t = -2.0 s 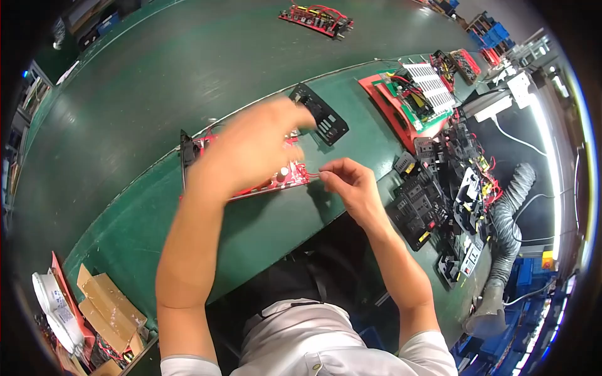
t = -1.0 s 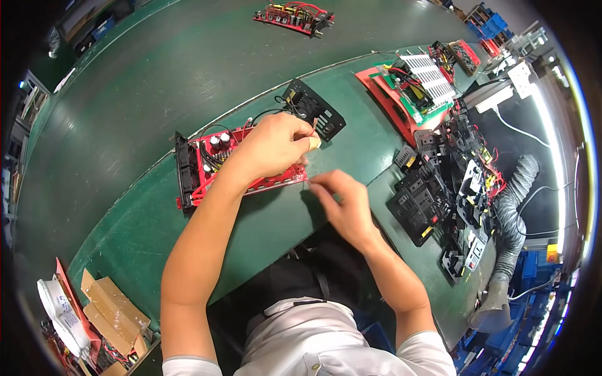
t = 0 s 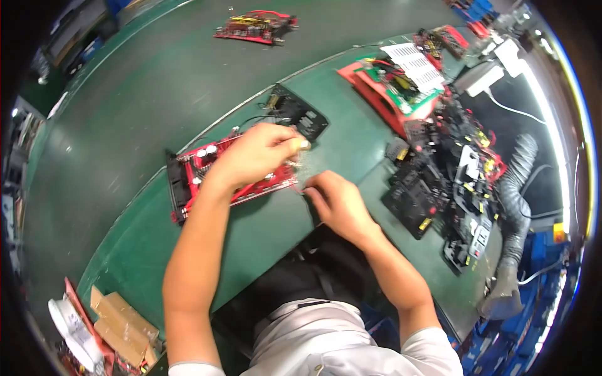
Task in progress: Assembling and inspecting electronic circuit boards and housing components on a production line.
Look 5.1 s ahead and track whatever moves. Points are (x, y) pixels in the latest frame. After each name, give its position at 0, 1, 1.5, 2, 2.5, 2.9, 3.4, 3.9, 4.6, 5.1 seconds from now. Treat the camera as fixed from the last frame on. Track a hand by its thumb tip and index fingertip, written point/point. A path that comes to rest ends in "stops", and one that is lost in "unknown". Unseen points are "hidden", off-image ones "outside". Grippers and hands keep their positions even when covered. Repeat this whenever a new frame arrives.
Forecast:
left hand: (298, 145)/(298, 152) (314, 161)/(315, 158) (316, 162)/(316, 156) (294, 141)/(298, 133) (286, 146)/(286, 137) (278, 147)/(282, 140) (279, 148)/(283, 140) (275, 146)/(279, 140) (271, 141)/(282, 98) (293, 147)/(309, 104)
right hand: (307, 192)/(309, 187) (333, 153)/(329, 149) (332, 158)/(328, 166) (312, 135)/(325, 119) (299, 148)/(302, 133) (299, 148)/(299, 134) (297, 146)/(301, 135) (296, 149)/(298, 128) (306, 144)/(312, 134) (313, 143)/(314, 142)

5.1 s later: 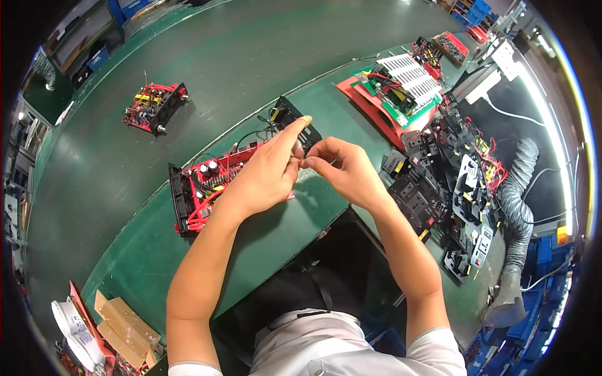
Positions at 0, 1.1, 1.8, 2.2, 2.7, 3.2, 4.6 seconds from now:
red circuit board with black end plate: (229, 185) (229, 185) (229, 185) (229, 185) (229, 185) (232, 188) (250, 117)
black plastic socket panel: (295, 124) (295, 124) (300, 127) (300, 121) (315, 121) (306, 135) (245, 62)
red circuit board with black end plate: (154, 107) (154, 107) (154, 107) (154, 107) (154, 107) (154, 107) (86, 182)
left hand: (291, 164)/(306, 121) (305, 168)/(310, 157) (288, 155)/(288, 148) (289, 158)/(289, 151) (290, 158)/(290, 152) (207, 176)/(181, 137) (89, 205)/(80, 193)
right hand: (311, 159)/(312, 158) (313, 163)/(311, 171) (305, 150)/(304, 140) (308, 155)/(306, 132) (308, 161)/(308, 137) (310, 153)/(320, 129) (301, 157)/(311, 134)

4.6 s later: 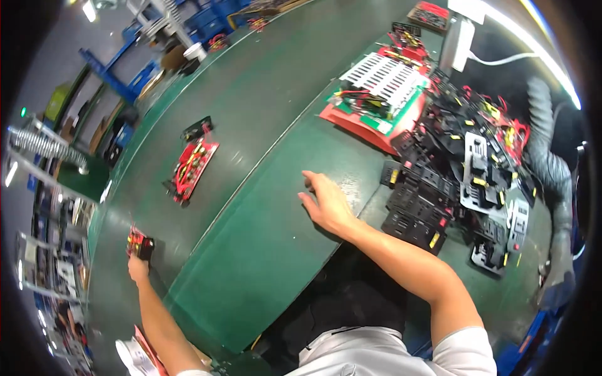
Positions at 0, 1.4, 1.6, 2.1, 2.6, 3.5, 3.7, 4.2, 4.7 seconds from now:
red circuit board with black end plate: (140, 244) (267, 223) (258, 232) stops
black plastic socket panel: hidden hidden hidden hidden (460, 136) (461, 104) (430, 110) (284, 172) (307, 158)
left hand: (146, 262)/(136, 253) (212, 240)/(222, 233) (218, 240)/(229, 220) (272, 166)/(266, 154) (266, 189)/(255, 167) (269, 202)/(275, 197) (268, 194)/(268, 179) (252, 178)/(254, 160) (259, 180)/(252, 155)
right hand: (303, 195)/(307, 171) (289, 201)/(299, 188) (297, 213)/(302, 191) (353, 234)/(352, 203) (456, 152)/(453, 118) (469, 101)/(470, 104) (456, 100)/(450, 96) (320, 178)/(309, 155) (309, 166)/(302, 162)

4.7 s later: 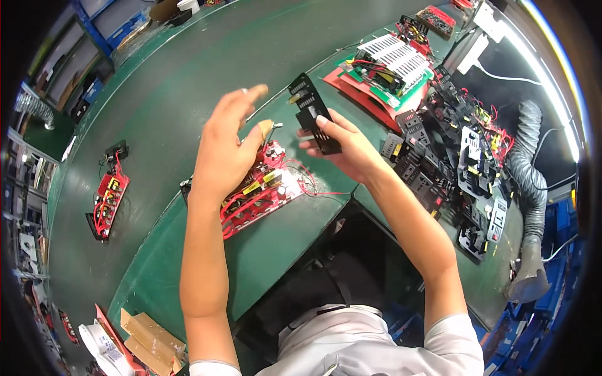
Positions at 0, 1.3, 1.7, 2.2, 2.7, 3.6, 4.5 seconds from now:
black plastic socket panel: (314, 114) (317, 122) (319, 125) (334, 120) (331, 120) (320, 122) (314, 119)
left hand: (268, 125)/(264, 95) (282, 156)/(289, 132) (289, 177)/(302, 151) (282, 166)/(307, 130) (181, 155)/(192, 123) (271, 150)/(258, 122) (265, 124)/(266, 119)
right hand: (318, 122)/(306, 118) (324, 124)/(313, 125) (326, 125)/(314, 124) (341, 119)/(327, 119) (338, 122)/(324, 119) (317, 121)/(320, 106) (316, 121)/(310, 111)

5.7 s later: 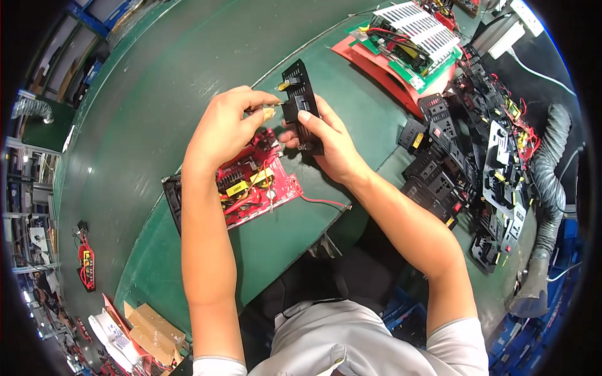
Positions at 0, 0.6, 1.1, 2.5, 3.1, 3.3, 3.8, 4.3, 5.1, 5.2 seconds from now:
black plastic socket panel: (302, 107) (301, 108) (300, 107) (296, 111) (290, 113) (287, 112) (285, 109) (281, 111) (280, 116) (269, 114)
left hand: (267, 112)/(270, 100) (268, 114)/(272, 100) (269, 113)/(272, 102) (272, 113)/(271, 108) (231, 79)/(231, 70) (238, 82)/(243, 77) (255, 109)/(260, 106) (251, 108)/(251, 103) (259, 106)/(257, 115) (258, 105)/(256, 114)
right hand: (303, 112)/(294, 97) (302, 114)/(290, 98) (298, 117)/(290, 95) (291, 120)/(284, 103) (284, 130)/(287, 93) (284, 127)/(286, 92) (285, 119)/(276, 95) (280, 125)/(277, 98) stops

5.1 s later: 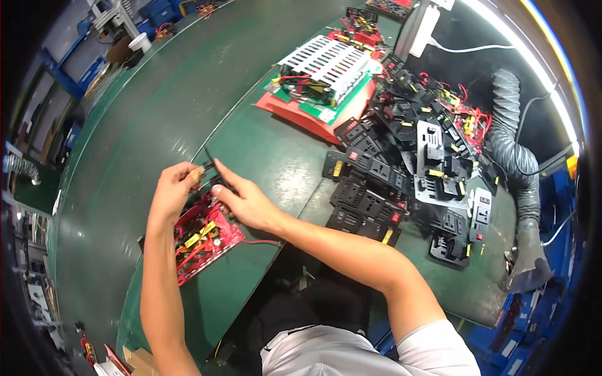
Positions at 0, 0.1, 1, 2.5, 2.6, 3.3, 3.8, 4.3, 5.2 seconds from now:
black plastic socket panel: (216, 175) (208, 175) (229, 163) (230, 163) (229, 163) (228, 164) (230, 167) (220, 165) (253, 156)
left hand: (200, 169)/(200, 177) (199, 169)/(200, 176) (201, 232)/(207, 204) (166, 226)/(163, 200) (145, 229)/(150, 201) (145, 232)/(148, 216) (180, 181)/(182, 177) (207, 196)/(209, 186) (228, 183)/(226, 187)
right hand: (214, 188)/(216, 157) (214, 186)/(215, 158) (227, 170)/(223, 166) (228, 169)/(223, 169) unknown

